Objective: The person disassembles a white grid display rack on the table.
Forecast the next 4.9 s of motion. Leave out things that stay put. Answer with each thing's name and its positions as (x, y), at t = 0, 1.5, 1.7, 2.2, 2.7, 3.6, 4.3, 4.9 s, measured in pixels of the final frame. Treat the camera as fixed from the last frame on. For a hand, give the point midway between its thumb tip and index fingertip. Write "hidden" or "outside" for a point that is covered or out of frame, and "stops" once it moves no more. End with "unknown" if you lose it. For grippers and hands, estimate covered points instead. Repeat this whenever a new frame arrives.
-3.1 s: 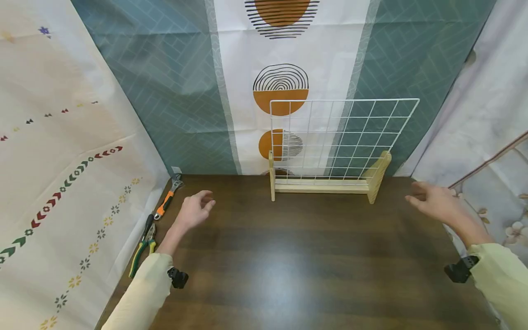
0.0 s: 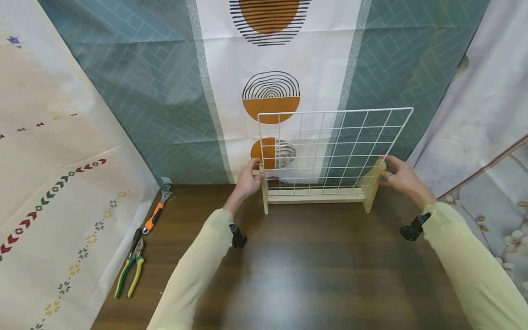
white wire grid panel: (326, 154) (320, 163) (320, 163) (319, 166) (316, 170) (311, 177) (306, 183) (303, 186)
wooden rack base: (316, 196) (313, 205) (312, 206) (311, 210) (308, 213) (304, 220) (300, 225) (297, 228)
left hand: (261, 168) (254, 182) (253, 183) (251, 186) (248, 190) (240, 198) (236, 204) (231, 209)
right hand: (379, 165) (376, 171) (376, 172) (375, 174) (373, 177) (367, 182) (364, 185) (360, 188)

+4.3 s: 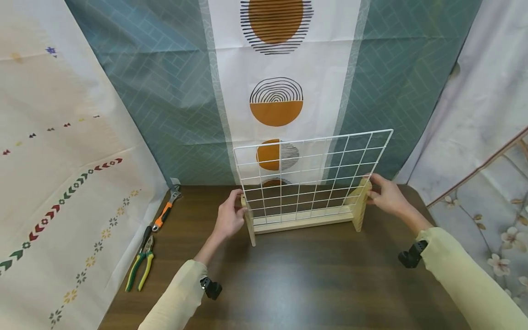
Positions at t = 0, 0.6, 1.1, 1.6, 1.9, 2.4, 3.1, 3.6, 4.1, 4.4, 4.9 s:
white wire grid panel: (309, 182) (306, 184) (302, 188) (300, 190) (297, 191) (295, 193) (292, 196) (290, 198) (287, 199) (284, 201) (281, 202)
wooden rack base: (304, 222) (300, 225) (298, 227) (295, 231) (294, 231) (293, 233) (290, 235) (287, 237) (285, 239) (284, 239) (282, 242)
left hand: (242, 201) (238, 206) (235, 209) (231, 213) (230, 214) (227, 216) (223, 219) (220, 221) (217, 225) (214, 227) (212, 229)
right hand: (364, 184) (360, 187) (358, 189) (355, 192) (355, 193) (352, 193) (348, 196) (347, 197) (345, 198) (342, 199) (340, 199)

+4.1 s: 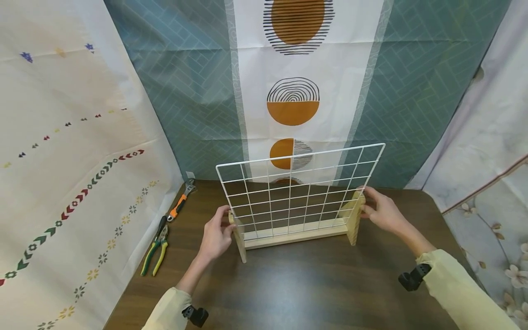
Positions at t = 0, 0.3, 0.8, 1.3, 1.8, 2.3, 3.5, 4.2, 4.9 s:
white wire grid panel: (299, 197) (296, 198) (293, 200) (291, 201) (286, 202) (283, 204) stops
wooden rack base: (296, 236) (295, 236) (292, 239) (290, 240) (287, 241) (283, 242) stops
left hand: (231, 218) (228, 220) (226, 221) (222, 223) (218, 226) (214, 228) stops
right hand: (357, 199) (354, 200) (352, 200) (349, 201) (346, 201) (343, 201) (277, 208) (276, 203) (277, 200)

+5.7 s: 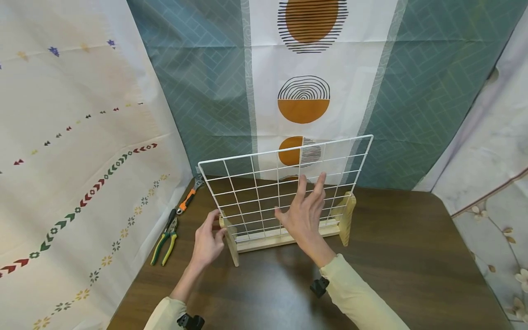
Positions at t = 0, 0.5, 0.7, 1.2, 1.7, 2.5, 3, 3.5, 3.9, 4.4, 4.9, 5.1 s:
white wire grid panel: (288, 194) (288, 192) (289, 189) (289, 185) (288, 179) (288, 170) (289, 166) (289, 162) (291, 157) (300, 153) (333, 166) (341, 170)
right hand: (285, 192) (285, 188) (286, 185) (286, 181) (285, 175) (285, 167) (287, 162) (288, 158) (289, 153) (301, 148) (332, 161) (340, 168)

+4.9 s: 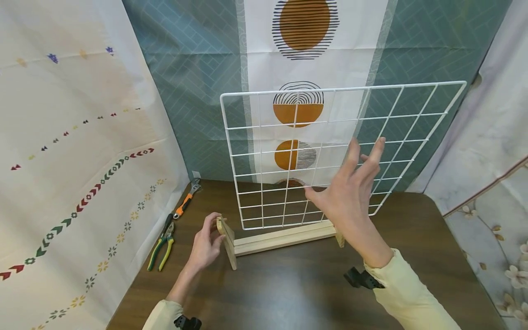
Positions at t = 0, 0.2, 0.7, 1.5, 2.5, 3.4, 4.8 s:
white wire grid panel: (327, 167) (335, 171) (351, 186) (368, 199) (375, 208) (374, 211) (374, 213)
wooden rack base: (285, 239) (284, 239) (282, 238) (281, 237) (280, 236) (275, 234) (270, 228)
left hand: (220, 226) (220, 227) (219, 227) (217, 230) (215, 233) (213, 236) (210, 238)
right hand: (326, 162) (334, 168) (350, 182) (365, 195) (373, 203) (372, 207) (373, 210)

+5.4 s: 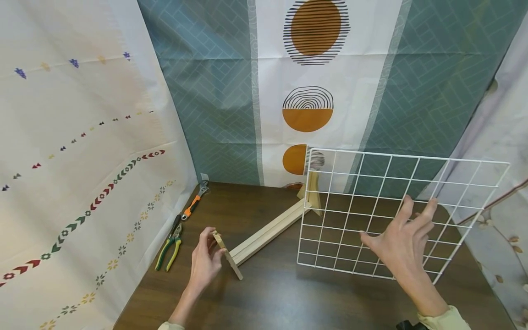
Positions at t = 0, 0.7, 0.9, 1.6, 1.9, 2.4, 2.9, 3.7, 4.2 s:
wooden rack base: (273, 230) (270, 228) (270, 227) (267, 225) (265, 225) (262, 224) (259, 223) (256, 222) (252, 221)

